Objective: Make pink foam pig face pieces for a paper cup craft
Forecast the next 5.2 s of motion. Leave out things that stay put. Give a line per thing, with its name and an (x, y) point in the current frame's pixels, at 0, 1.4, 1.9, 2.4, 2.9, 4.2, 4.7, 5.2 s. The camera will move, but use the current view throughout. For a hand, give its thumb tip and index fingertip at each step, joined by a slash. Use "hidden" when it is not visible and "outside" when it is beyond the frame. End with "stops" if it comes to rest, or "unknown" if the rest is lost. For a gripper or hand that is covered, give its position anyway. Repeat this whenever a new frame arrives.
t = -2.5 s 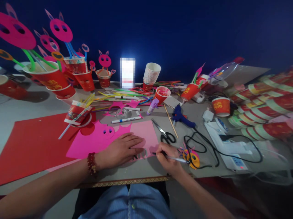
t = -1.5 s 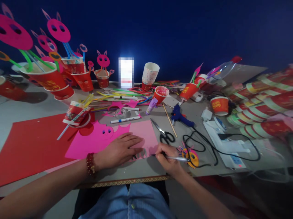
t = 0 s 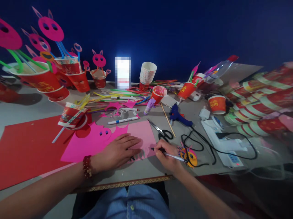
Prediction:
right hand: (157, 148)/(158, 154) (159, 151)/(161, 158) (159, 151)/(162, 159) (158, 148)/(159, 154) (158, 148)/(157, 154) (159, 149)/(159, 155) (160, 149)/(160, 156) (160, 150)/(161, 157)

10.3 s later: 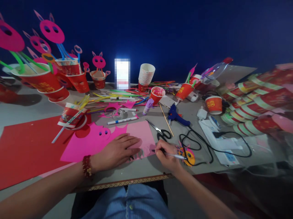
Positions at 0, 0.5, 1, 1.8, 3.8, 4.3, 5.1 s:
thin black pen: (170, 155) (170, 155) (170, 155) (171, 152) (148, 163) (108, 122) (114, 124)
white marker with blue tip: (123, 121) (123, 121) (123, 121) (123, 121) (123, 121) (118, 122) (145, 139)
left hand: (130, 155)/(141, 151) (130, 155)/(141, 151) (130, 155)/(141, 151) (130, 156)/(142, 151) (131, 188)/(130, 169) (95, 127)/(97, 129) (120, 131)/(122, 126)
right hand: (158, 148)/(159, 155) (158, 149)/(160, 156) (158, 149)/(160, 156) (159, 145)/(158, 147) (134, 156)/(128, 157) (132, 120)/(130, 122) (153, 141)/(150, 141)

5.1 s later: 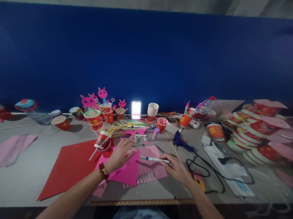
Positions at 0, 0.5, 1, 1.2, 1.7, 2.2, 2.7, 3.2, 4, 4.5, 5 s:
white marker with blue tip: (155, 159) (164, 173) (241, 173) (189, 169) (171, 173) stops
left hand: (136, 152)/(137, 148) (150, 177)/(145, 176) (132, 179)/(129, 189) (137, 176)/(139, 180) (150, 189)/(151, 190) stops
right hand: (161, 160)/(159, 161) (155, 166)/(158, 174) (215, 162)/(220, 178) (180, 163)/(182, 168) (162, 172)/(164, 175) (162, 171)/(165, 176) (163, 172)/(164, 176) (163, 172)/(164, 177) (164, 175)/(166, 179) (163, 172)/(164, 176) (163, 172)/(165, 176)

